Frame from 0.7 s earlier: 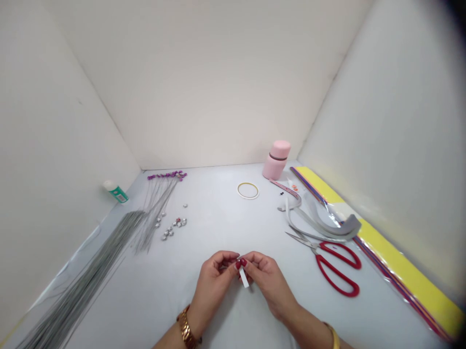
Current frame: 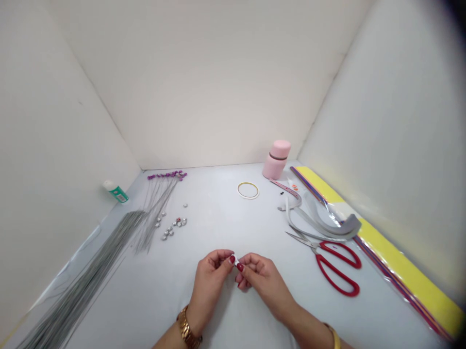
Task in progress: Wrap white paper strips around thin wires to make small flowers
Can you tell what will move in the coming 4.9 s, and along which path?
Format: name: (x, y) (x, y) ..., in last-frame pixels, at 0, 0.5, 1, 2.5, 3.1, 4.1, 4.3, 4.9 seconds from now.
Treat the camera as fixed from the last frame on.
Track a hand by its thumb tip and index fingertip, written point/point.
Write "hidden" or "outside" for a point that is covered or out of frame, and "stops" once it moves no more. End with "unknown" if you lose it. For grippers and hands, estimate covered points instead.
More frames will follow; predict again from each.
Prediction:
left hand: (234, 257)/(234, 257) (232, 263)/(235, 265) (234, 257)/(234, 259) (234, 261)/(238, 262) (233, 257)/(236, 259) (238, 261)/(242, 263) (235, 259)/(237, 256) (241, 261)/(243, 265)

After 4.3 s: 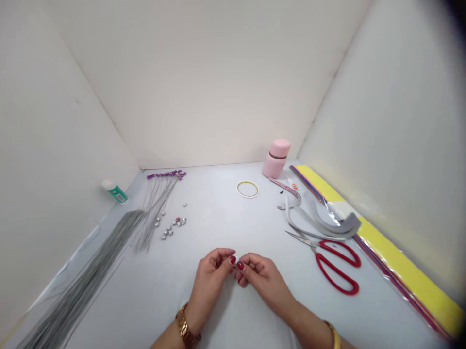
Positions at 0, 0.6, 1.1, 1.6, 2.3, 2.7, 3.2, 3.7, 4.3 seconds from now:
left hand: (235, 258)/(237, 255) (241, 260)/(243, 264) (239, 257)/(248, 262) (240, 261)/(240, 258) (236, 258)/(236, 254) (238, 260)/(240, 256) (239, 262)/(242, 260) (237, 257)/(239, 256) (242, 264)/(244, 260)
right hand: (239, 264)/(238, 273) (243, 258)/(242, 275) (243, 256)/(243, 273) (241, 260)/(242, 272) (243, 257)/(244, 262) (240, 261)/(244, 267) (241, 260)/(248, 261) (245, 254)/(244, 260) (243, 255)/(243, 268)

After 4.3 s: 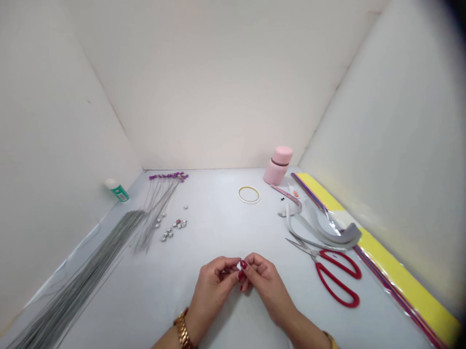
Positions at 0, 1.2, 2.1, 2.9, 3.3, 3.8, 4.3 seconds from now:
left hand: (242, 270)/(244, 266) (236, 270)/(244, 273) (234, 260)/(240, 268) (228, 267)/(234, 276) (229, 271)/(235, 279) (231, 264)/(237, 267) (237, 268)/(243, 269)
right hand: (244, 261)/(243, 273) (244, 260)/(240, 278) (241, 262)/(237, 276) (240, 267)/(237, 283) (244, 257)/(238, 277) stops

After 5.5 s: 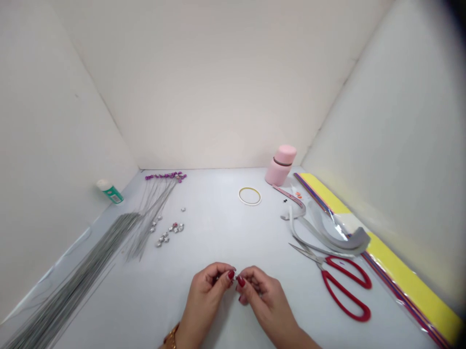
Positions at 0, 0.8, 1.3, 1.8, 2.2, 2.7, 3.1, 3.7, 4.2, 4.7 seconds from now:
left hand: (235, 274)/(237, 278) (240, 276)/(244, 281) (237, 277)/(242, 279) (237, 277)/(243, 277) (237, 279)/(244, 280) (238, 280)/(246, 283) (243, 282)/(249, 281) (245, 286)/(242, 284) (243, 284)/(238, 285) (241, 286)/(240, 288)
right hand: (241, 280)/(239, 290) (241, 278)/(241, 288) (246, 283)/(241, 292) (249, 279)/(246, 290) (243, 280)/(245, 288) (243, 278)/(246, 286) (245, 275)/(248, 283) (244, 277)/(248, 285) (245, 273)/(247, 282) (244, 281)/(246, 290)

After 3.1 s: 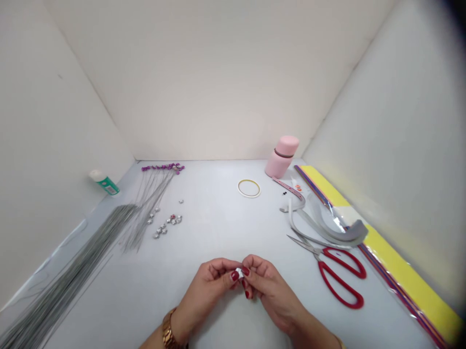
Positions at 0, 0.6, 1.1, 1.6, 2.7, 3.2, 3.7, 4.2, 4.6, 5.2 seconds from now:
left hand: (241, 272)/(247, 272) (243, 277)/(240, 274) (241, 275)/(236, 275) (239, 276)/(238, 278) (242, 277)/(240, 277) (240, 278)/(239, 276) (242, 275)/(241, 282) (242, 276)/(241, 280) (242, 277)/(242, 280) (244, 282)/(240, 278)

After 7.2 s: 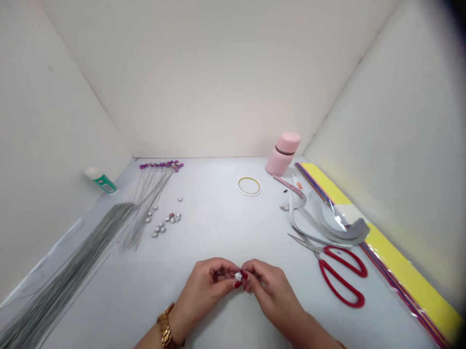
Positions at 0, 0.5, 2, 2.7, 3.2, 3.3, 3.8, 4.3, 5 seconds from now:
left hand: (241, 281)/(241, 276) (239, 281)/(241, 280) (237, 272)/(240, 269) (239, 274)/(236, 274) (232, 272)/(230, 274) (231, 273)/(230, 275) (226, 273)/(229, 277) (228, 282)/(236, 277) (227, 281)/(236, 281)
right hand: (246, 273)/(243, 284) (247, 275)/(243, 284) (247, 261)/(243, 266) (241, 276)/(232, 271) (237, 275)/(231, 276) (236, 277)/(230, 280) (233, 279)/(231, 289) (238, 275)/(234, 288) (239, 278)/(234, 285)

